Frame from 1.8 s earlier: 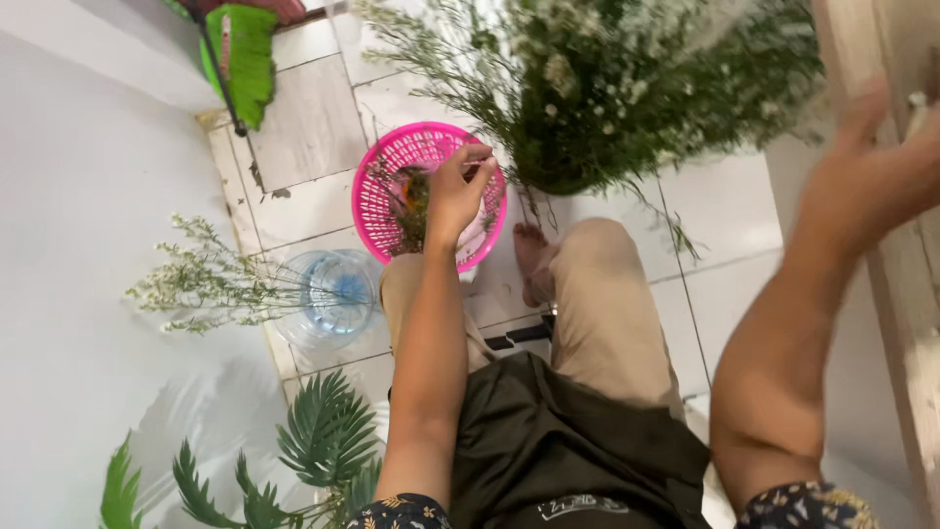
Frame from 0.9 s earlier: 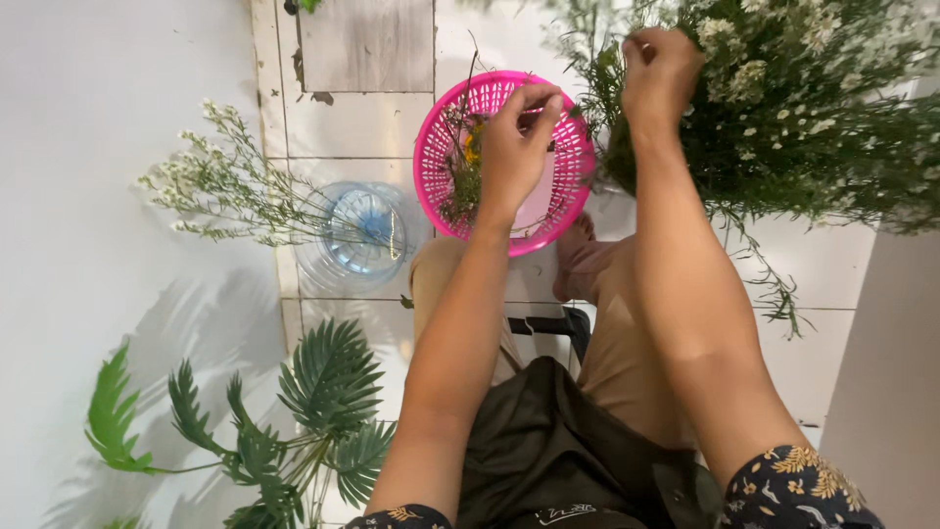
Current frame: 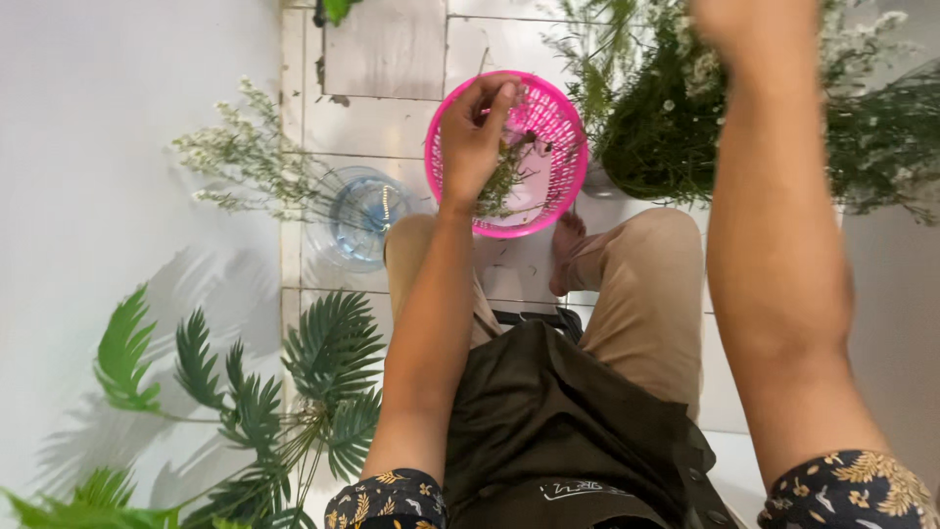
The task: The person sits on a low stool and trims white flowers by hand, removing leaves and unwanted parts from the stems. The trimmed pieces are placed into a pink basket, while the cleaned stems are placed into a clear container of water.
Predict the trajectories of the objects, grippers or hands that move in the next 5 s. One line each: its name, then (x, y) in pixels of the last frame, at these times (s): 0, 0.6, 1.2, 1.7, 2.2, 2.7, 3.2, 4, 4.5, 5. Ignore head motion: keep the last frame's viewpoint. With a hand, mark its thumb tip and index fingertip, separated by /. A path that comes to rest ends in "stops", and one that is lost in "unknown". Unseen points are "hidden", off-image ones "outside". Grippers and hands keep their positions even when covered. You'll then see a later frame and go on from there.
white flower stem with green leaves: (690, 37) (426, 102) (356, 106) (429, 105) (360, 88) (390, 96) (372, 96) (382, 88) (377, 88) (370, 99)
left hand: (510, 90)/(520, 82) (447, 121)/(439, 97) (374, 109)/(361, 85) (428, 106)/(432, 82) (367, 96)/(374, 75) (397, 90)/(412, 88) (385, 89)/(392, 81) (390, 85)/(400, 72) (371, 85)/(387, 77) (383, 82)/(347, 68)
right hand: outside/(649, 7) (463, 139)/(460, 110) (539, 115)/(547, 92) (477, 143)/(468, 140) (542, 149)/(528, 135) (489, 146)/(481, 141) (516, 137)/(495, 106) (491, 130)/(491, 119) (513, 113)/(511, 107) (545, 91)/(541, 107)

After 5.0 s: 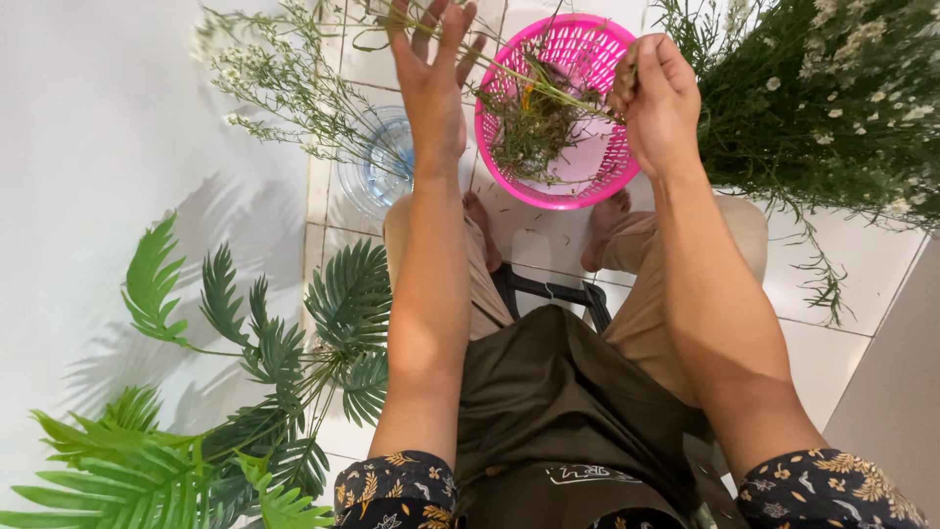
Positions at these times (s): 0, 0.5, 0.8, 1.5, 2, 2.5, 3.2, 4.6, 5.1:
white flower stem with green leaves: (433, 32) (407, 43) (419, 33) (556, 42) (521, 40) (528, 46) (533, 47) (580, 62) (608, 60)
left hand: (454, 15)/outside (435, 28)/(395, 6) (441, 25)/outside (562, 56)/(556, 26) (529, 31)/(527, 19) (530, 31)/(520, 29) (523, 26)/(519, 13) (564, 34)/(570, 17) (568, 90)/(579, 67)
right hand: (640, 47)/(632, 67) (737, 22)/(714, 47) (651, 65)/(634, 78) (574, 78)/(563, 83) (595, 93)/(586, 106) (567, 103)/(578, 64) (617, 86)/(598, 91) (578, 99)/(572, 106) (601, 83)/(595, 85)

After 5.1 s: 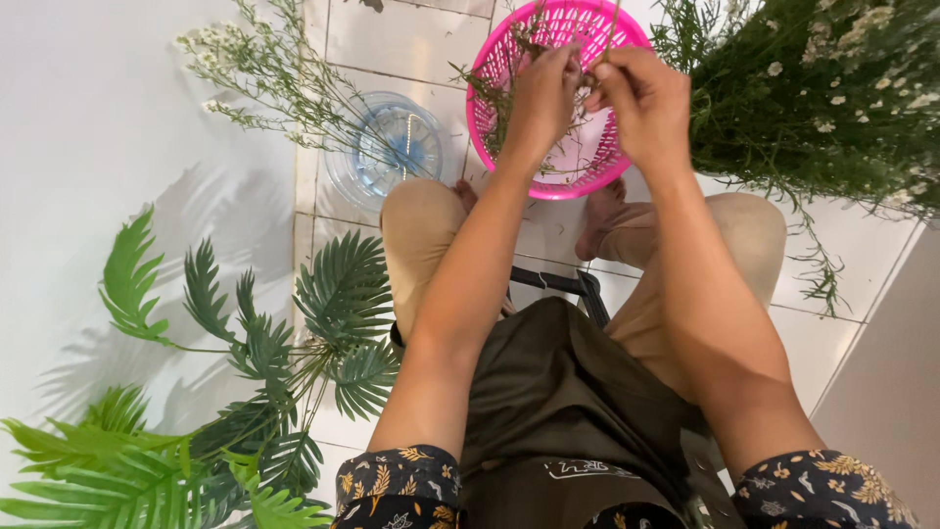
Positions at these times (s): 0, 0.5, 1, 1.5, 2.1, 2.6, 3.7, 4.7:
white flower stem with green leaves: (608, 44) (636, 39) (663, 37) (661, 35) (654, 49) (570, 51) (580, 56) (594, 58)
left hand: (567, 76)/(578, 51) (605, 86)/(627, 39) (592, 82)/(590, 83) (624, 93)/(616, 97) (567, 84)/(580, 80) (586, 26)/(580, 6) (583, 66)/(581, 43) (595, 85)/(590, 63)
right hand: (601, 69)/(594, 71) (622, 65)/(617, 68) (662, 40)/(654, 48) (654, 45)/(647, 53) (642, 62)/(638, 69) (557, 123)/(568, 123) (607, 24)/(601, 19) (620, 8)/(634, 3)

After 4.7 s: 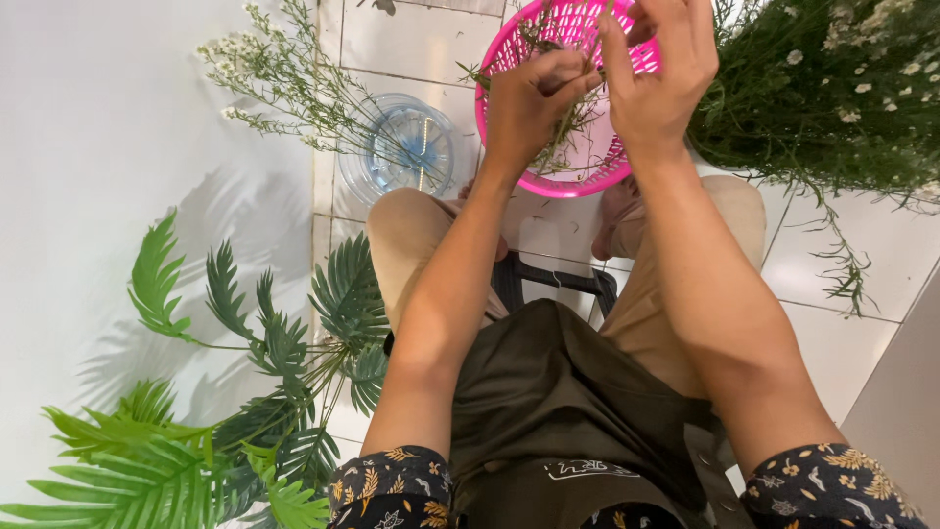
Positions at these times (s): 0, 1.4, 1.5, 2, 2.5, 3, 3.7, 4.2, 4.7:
white flower stem with green leaves: (592, 56) (574, 49) (577, 50) (561, 59) (579, 57) (543, 60) (607, 71) (571, 68) (582, 74)
left hand: (596, 82)/(590, 60) (577, 68)/(567, 67) (578, 68)/(569, 64) (576, 59)/(563, 54) (578, 67)/(569, 43) (543, 19)/(539, 4) (561, 82)/(555, 109) (591, 57)/(596, 41) (610, 91)/(617, 73)
right hand: (613, 5)/outside (593, 5)/outside (599, 10)/outside (588, 64)/(603, 92) (577, 62)/(578, 84) (541, 125)/(541, 139) (599, 74)/(591, 86) (575, 124)/(570, 112) outside/(648, 18)

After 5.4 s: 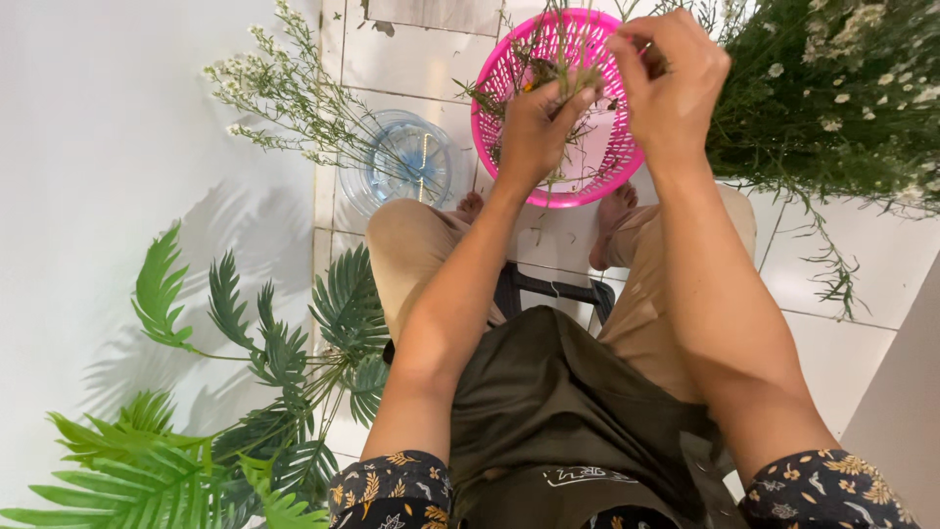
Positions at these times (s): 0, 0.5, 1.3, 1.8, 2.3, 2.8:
white flower stem with green leaves: (573, 81) (574, 84) (571, 83) (555, 80) (539, 80) (561, 86)
left hand: (593, 92)/(599, 77) (595, 89)/(602, 81) (590, 94)/(581, 64) (571, 71)/(571, 42) (550, 57)/(545, 30) (592, 87)/(583, 38)
right hand: (612, 33)/(616, 35) (614, 35)/(610, 38) (582, 73)/(588, 59) (596, 90)/(597, 91) (598, 113)/(595, 117) (578, 75)/(577, 64)

